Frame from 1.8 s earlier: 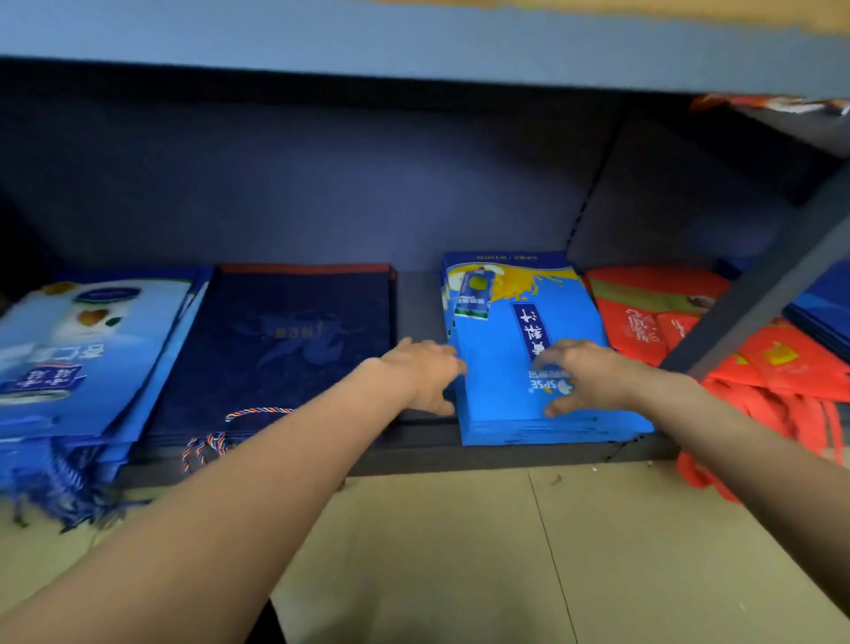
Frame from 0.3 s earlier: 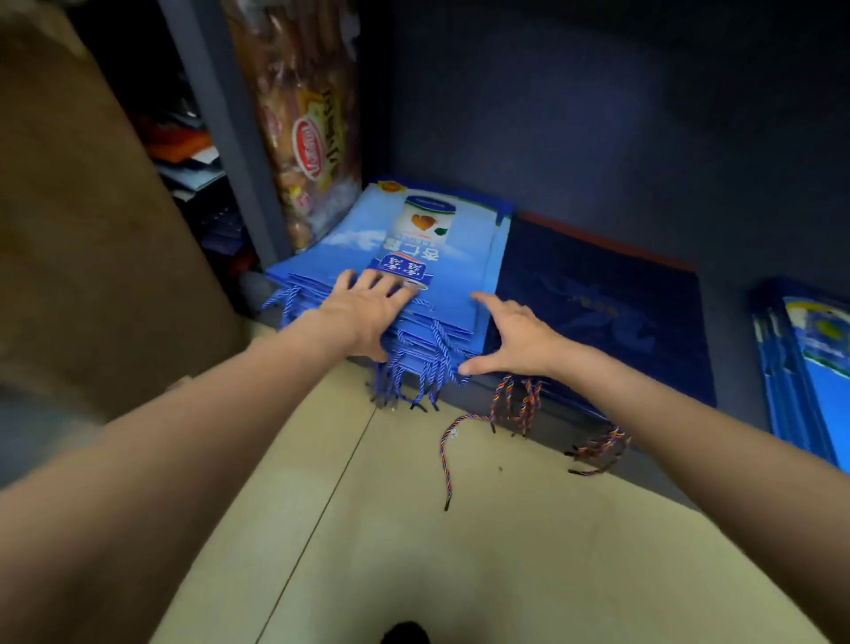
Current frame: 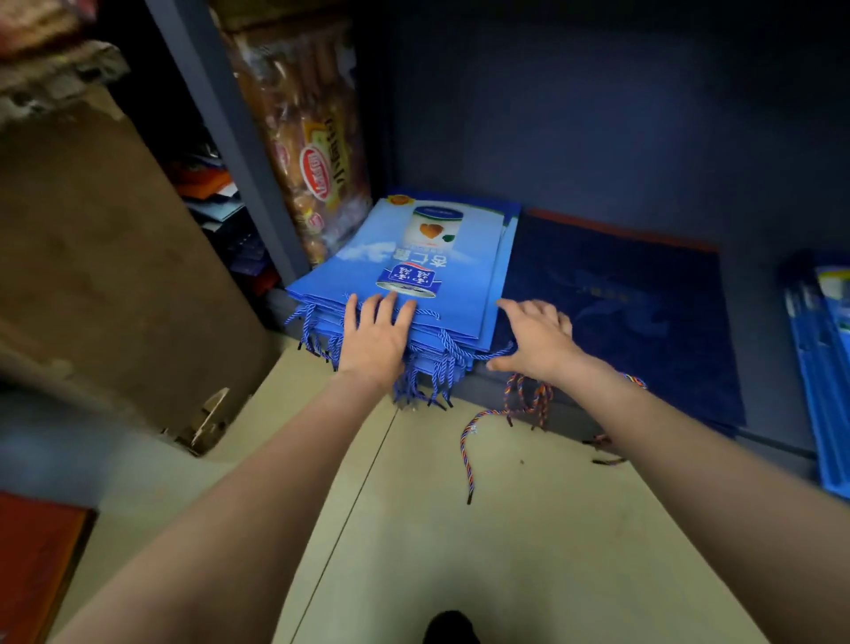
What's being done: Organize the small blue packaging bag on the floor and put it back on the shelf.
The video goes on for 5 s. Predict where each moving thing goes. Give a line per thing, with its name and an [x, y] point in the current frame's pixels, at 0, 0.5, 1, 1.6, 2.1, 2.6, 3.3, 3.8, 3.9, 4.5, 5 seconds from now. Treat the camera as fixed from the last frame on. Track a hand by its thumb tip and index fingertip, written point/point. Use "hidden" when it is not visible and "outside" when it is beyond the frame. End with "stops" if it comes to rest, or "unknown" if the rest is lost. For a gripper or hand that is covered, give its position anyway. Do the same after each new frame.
stack of light blue almond-drink paper bags: [412, 274] [414, 268] [411, 269] [419, 258] [413, 265] stops
stack of navy paper bags with striped rope handles: [616, 311] [616, 311] [616, 311] [616, 311] [611, 305] [668, 315] [661, 323] [670, 321] [675, 320] [677, 316] [688, 309]
left hand: [400, 358]/[409, 295] [413, 327]/[406, 279] [399, 360]/[412, 287] [393, 297]/[409, 245] [406, 355]/[442, 282] [501, 365]/[496, 313] [559, 388]/[574, 305] [562, 378]/[580, 304] [568, 373]/[584, 299] [575, 375]/[583, 299] [618, 319]/[593, 274]
right hand: [482, 364]/[497, 296] [467, 357]/[493, 296] [459, 350]/[492, 275] [465, 307]/[471, 253] [521, 388]/[524, 306] [597, 383]/[583, 316] [734, 454]/[773, 370] [761, 456]/[785, 373] [769, 456]/[790, 371] [748, 421]/[753, 364] [816, 351]/[821, 326]

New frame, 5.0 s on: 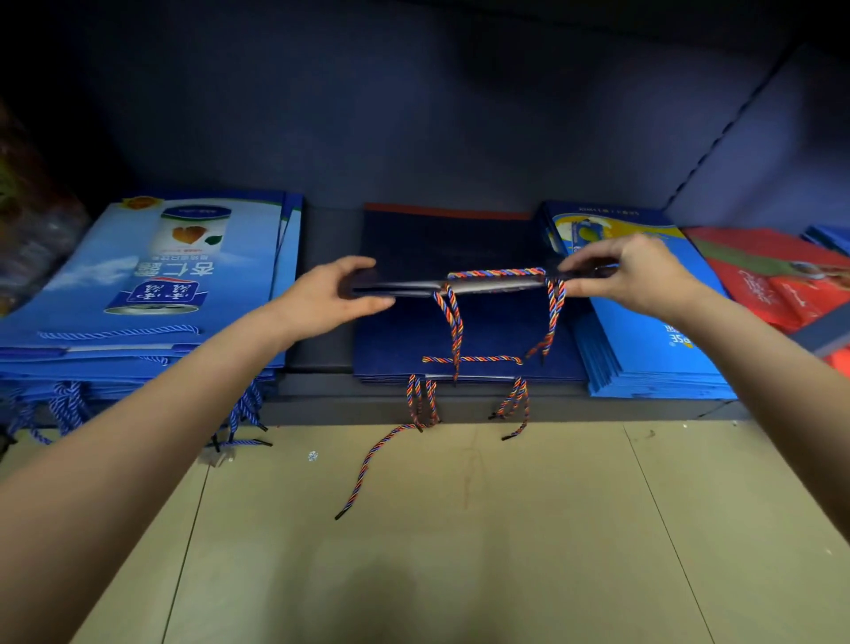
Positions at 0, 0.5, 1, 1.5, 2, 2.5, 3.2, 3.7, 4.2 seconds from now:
stack of light blue almond-drink paper bags: [159, 287] [159, 287] [159, 287] [172, 286] [158, 289] [158, 291] [156, 296] [147, 273] [163, 243]
left hand: [402, 304]/[376, 259] [373, 359]/[375, 300] [246, 324]/[258, 302] [139, 367]/[147, 321] [41, 360]/outside [98, 384]/[107, 320] [105, 355]/[108, 304] [74, 361]/[63, 316] [96, 325]/[66, 268]
right hand: [557, 291]/[557, 269] [537, 360]/[535, 308] [366, 310]/[374, 289] [222, 303]/[272, 279] [182, 289]/[220, 267] [176, 380]/[212, 328] [210, 351]/[229, 317] [172, 283]/[199, 246] [241, 262]/[255, 223]

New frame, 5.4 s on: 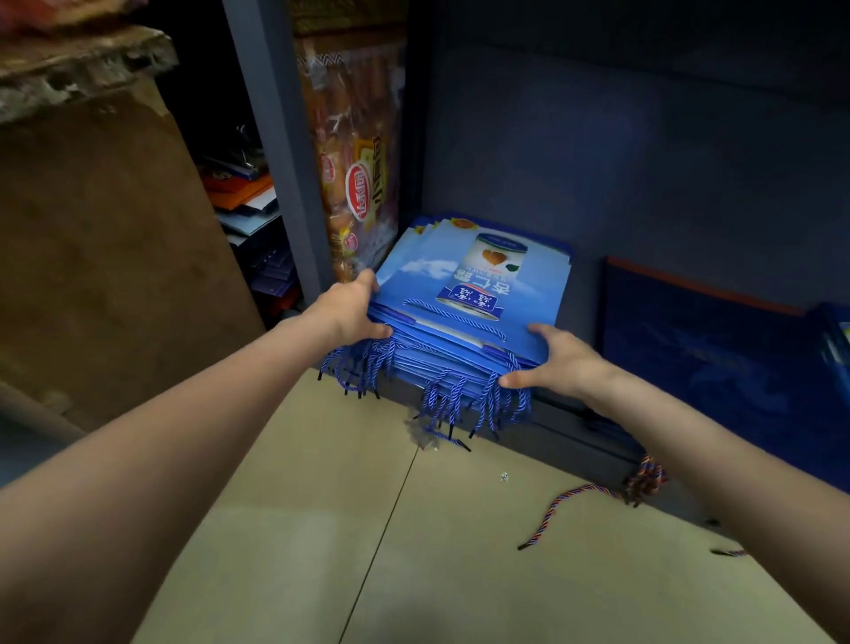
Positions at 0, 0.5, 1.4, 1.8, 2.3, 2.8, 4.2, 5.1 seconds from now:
stack of light blue almond-drink paper bags: [465, 297] [444, 279] [439, 294] [442, 294] stops
left hand: [396, 331]/[374, 291] [354, 286]/[352, 236] [372, 340]/[364, 276] [407, 374]/[444, 291] [398, 350]/[435, 277] [399, 375]/[427, 297] [378, 367]/[407, 290] [431, 351]/[429, 291]
right hand: [494, 378]/[523, 322] [500, 305]/[518, 264] [452, 380]/[477, 313] [479, 391]/[508, 318] [465, 391]/[481, 317] [433, 387]/[471, 310] [447, 377]/[441, 294] [455, 364]/[460, 302]

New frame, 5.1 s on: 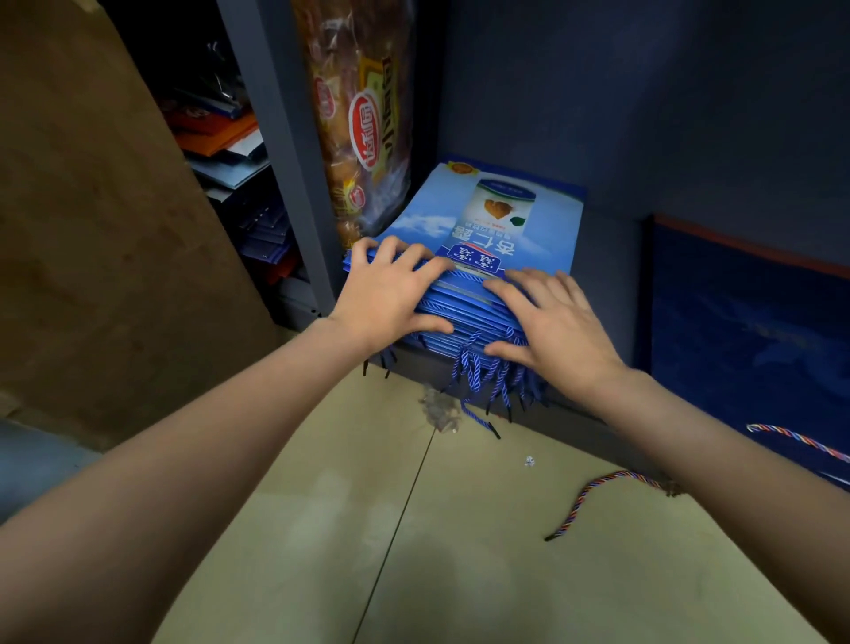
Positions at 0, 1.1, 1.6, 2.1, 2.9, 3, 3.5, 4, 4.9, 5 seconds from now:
left hand: [453, 328]/[449, 257] [391, 324]/[408, 249] [399, 365]/[377, 344] [394, 326]/[385, 331] [357, 336]/[339, 323] [360, 336]/[336, 318] [388, 330]/[368, 343] [351, 323]/[338, 329] [411, 355]/[432, 260] [416, 345]/[441, 258]
right hand: [481, 343]/[487, 269] [475, 351]/[489, 274] [430, 339]/[425, 249] [444, 340]/[426, 253] [442, 348]/[436, 251] [450, 345]/[451, 245] [461, 353]/[455, 254] [457, 333]/[446, 230] [502, 372]/[524, 370] [485, 363]/[513, 358]

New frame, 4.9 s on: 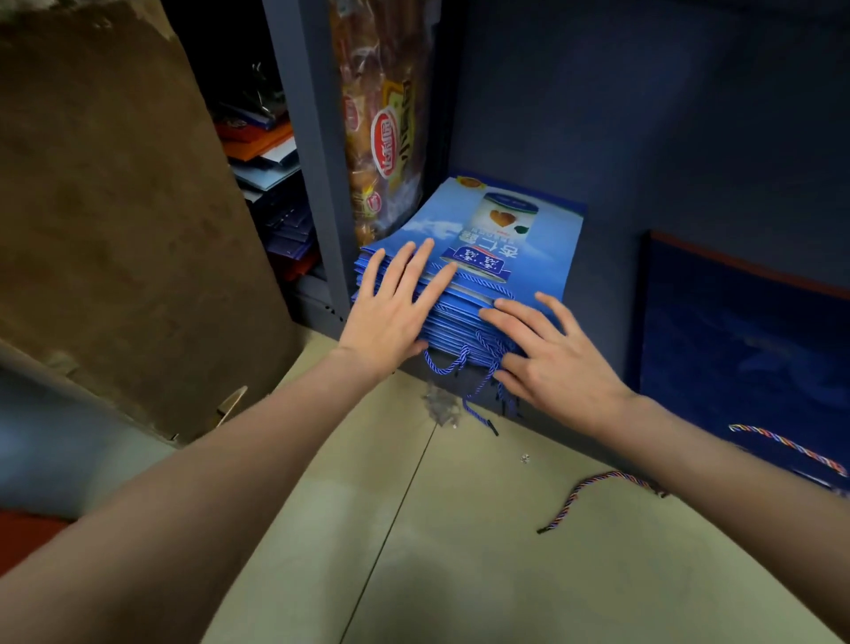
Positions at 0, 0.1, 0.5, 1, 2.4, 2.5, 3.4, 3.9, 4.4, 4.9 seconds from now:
stack of light blue almond-drink paper bags: [475, 263] [476, 263] [478, 249] [470, 236] [476, 260] stops
left hand: [417, 350]/[440, 262] [422, 341]/[448, 261] [420, 306]/[441, 232] [434, 263]/[445, 195] [439, 367]/[439, 335] [450, 364]/[440, 330] [478, 340]/[461, 351] [459, 322]/[466, 330] [494, 338]/[478, 343] [482, 357]/[475, 365]
right hand: [501, 368]/[522, 366] [486, 358]/[512, 354] [480, 341]/[463, 253] [484, 302]/[496, 201] [509, 351]/[539, 291] [508, 351]/[542, 296] [524, 380]/[530, 301] [549, 348]/[537, 289] [547, 342]/[542, 284] [542, 352]/[544, 297]

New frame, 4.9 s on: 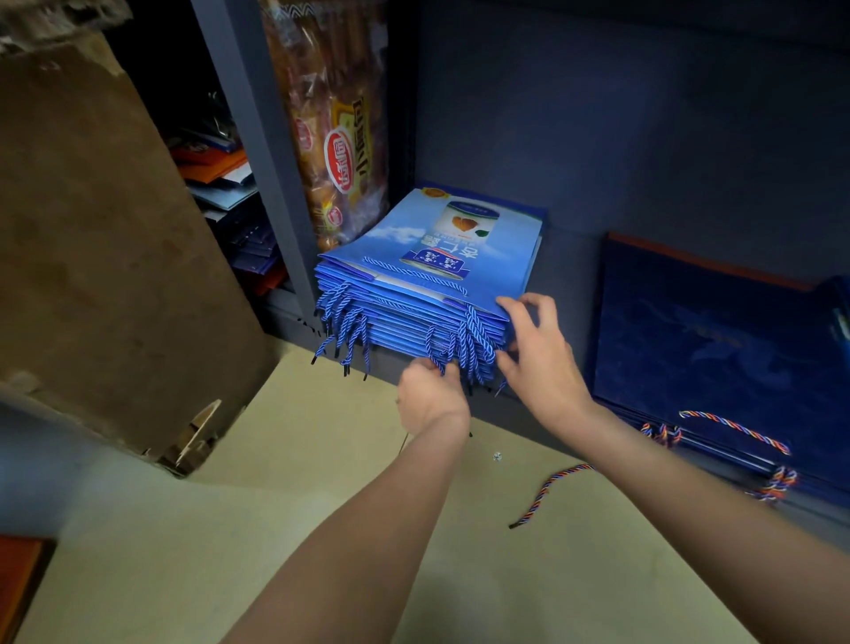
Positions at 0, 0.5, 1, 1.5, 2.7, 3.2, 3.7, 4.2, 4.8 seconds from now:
left hand: [446, 359]/[439, 367] [441, 346]/[435, 372] [443, 349]/[437, 365] [400, 385]/[394, 379] [365, 336]/[376, 337] [367, 353]/[380, 288] [344, 282]/[339, 262] [345, 280]/[332, 285] [368, 243]/[347, 243]
right hand: [500, 351]/[498, 299] [499, 349]/[498, 301] [502, 358]/[495, 303] [505, 351]/[499, 300] [471, 400]/[479, 403] [456, 326]/[470, 274] [456, 286]/[444, 277] [421, 258]/[410, 246] [422, 260]/[406, 242]

